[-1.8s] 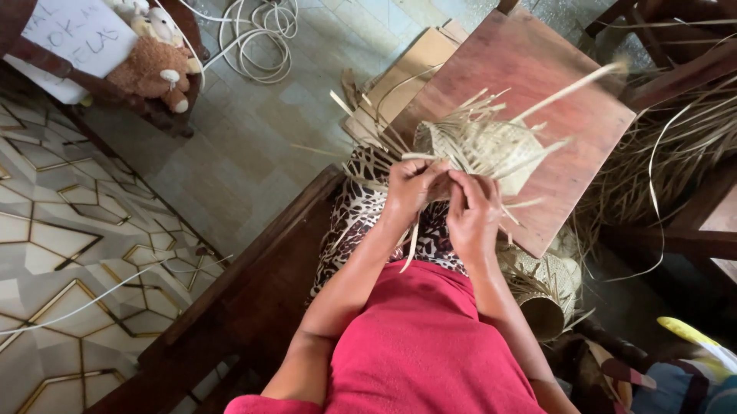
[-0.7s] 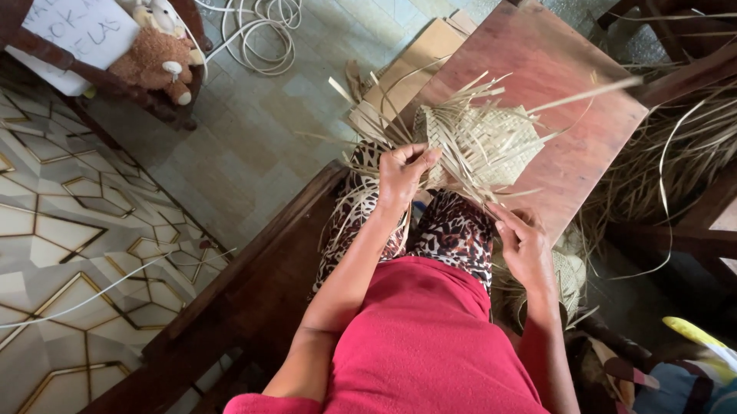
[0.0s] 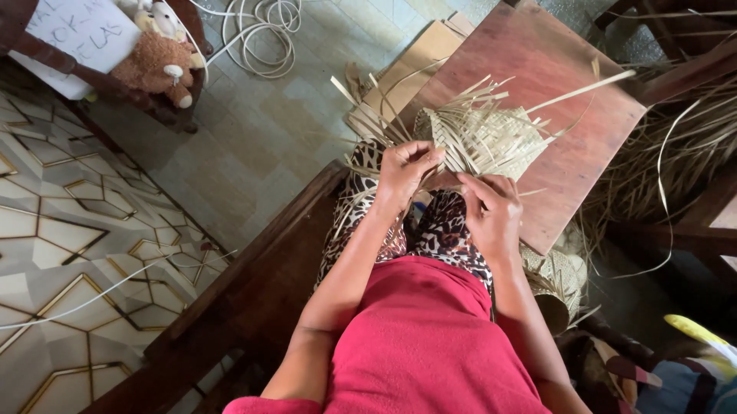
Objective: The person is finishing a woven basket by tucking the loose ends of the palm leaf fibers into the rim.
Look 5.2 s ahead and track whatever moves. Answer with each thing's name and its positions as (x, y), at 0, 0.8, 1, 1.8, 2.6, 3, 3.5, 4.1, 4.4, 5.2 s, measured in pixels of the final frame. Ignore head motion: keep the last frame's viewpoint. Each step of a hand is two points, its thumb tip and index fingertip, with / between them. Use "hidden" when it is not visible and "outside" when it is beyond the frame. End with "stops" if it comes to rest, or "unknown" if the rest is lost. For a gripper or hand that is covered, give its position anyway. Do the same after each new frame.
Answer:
left hand: (448, 149)/(442, 149) (452, 158)/(451, 159) (449, 168)/(454, 167) (458, 191)/(477, 184) (440, 169)/(450, 168) (445, 173)/(453, 169) (455, 177)/(458, 175) (442, 159)/(448, 161) (465, 161)/(458, 182) (454, 164)/(449, 177)
right hand: (470, 187)/(462, 176) (466, 185)/(468, 177) (467, 184)/(471, 172) (474, 183)/(477, 177) (468, 185)/(473, 179) (467, 187)/(472, 180) (465, 185)/(467, 179) (464, 178)/(467, 171) (462, 181)/(464, 173) (485, 216)/(474, 191)

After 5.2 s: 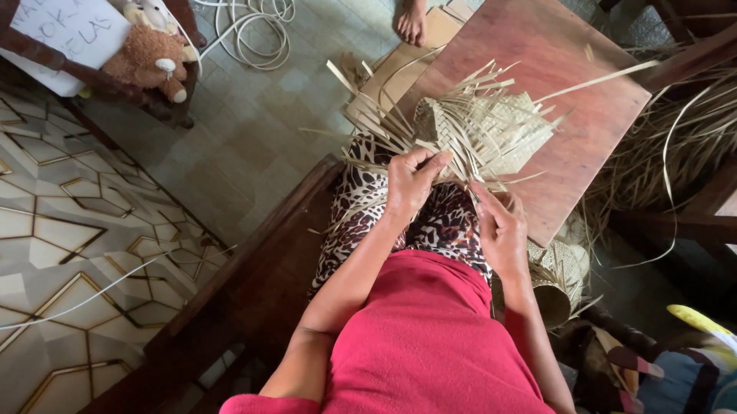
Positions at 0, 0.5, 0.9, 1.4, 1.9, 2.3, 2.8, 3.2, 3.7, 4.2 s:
left hand: (450, 156)/(445, 170) (445, 147)/(440, 160) (442, 148)/(431, 143) (434, 143)/(434, 152) (441, 144)/(438, 150) (455, 150)/(454, 153) (442, 157)/(450, 151) (444, 172)/(461, 170) (451, 166)/(473, 166) (454, 178)/(467, 179)
right hand: (483, 208)/(471, 183) (498, 230)/(490, 210) (508, 240)/(502, 222) (541, 225)/(538, 209) (467, 182)/(461, 172) (468, 184)/(463, 174) (466, 183)/(471, 173) (464, 183)/(472, 173) (471, 179)/(477, 172) (472, 181)/(478, 171)

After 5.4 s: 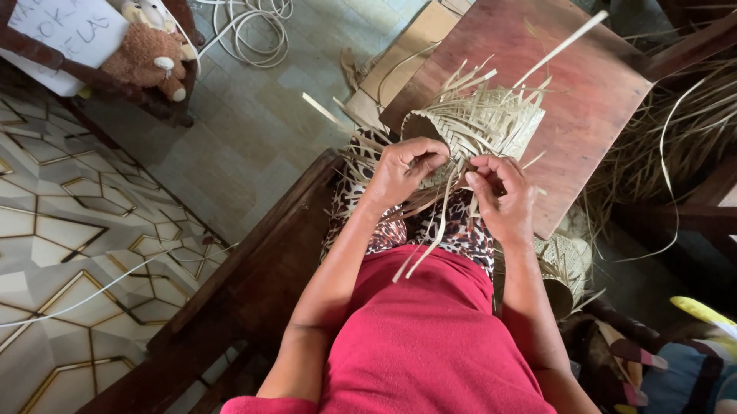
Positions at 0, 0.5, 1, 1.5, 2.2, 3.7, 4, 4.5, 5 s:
left hand: (448, 158)/(453, 155) (452, 163)/(452, 162) (456, 174)/(458, 168) (438, 158)/(413, 163) (457, 148)/(451, 157) (440, 147)/(436, 148) (439, 147)/(434, 145) (440, 160)/(435, 160) (445, 149)/(444, 153)
right hand: (468, 172)/(472, 165) (463, 174)/(472, 166) (464, 176)/(466, 167) (460, 167)/(463, 162) (460, 169)/(454, 158) (493, 231)/(482, 203) (492, 232)/(479, 208) (502, 229)/(493, 212) (468, 190)/(459, 178)

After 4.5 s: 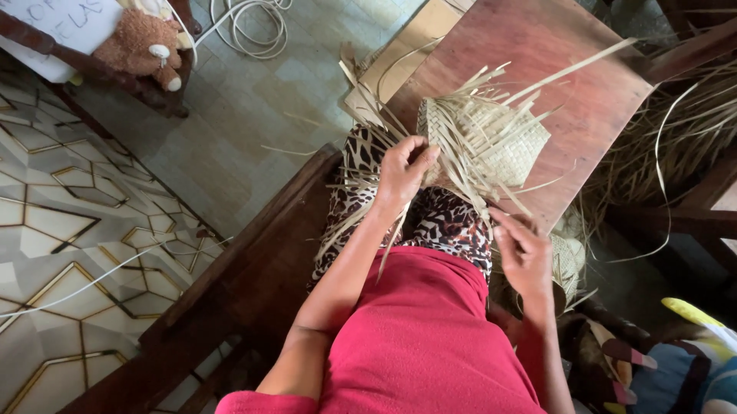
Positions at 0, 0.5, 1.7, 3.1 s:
unfinished woven palm leaf basket: (479, 143) (482, 143) (484, 135) (486, 127)
left hand: (441, 157)/(436, 157) (446, 146)/(445, 150) (451, 163)/(454, 142) (449, 153)/(462, 149)
right hand: (500, 228)/(492, 211) (467, 188)/(459, 175) (472, 173)/(474, 164) (469, 163)/(474, 154)

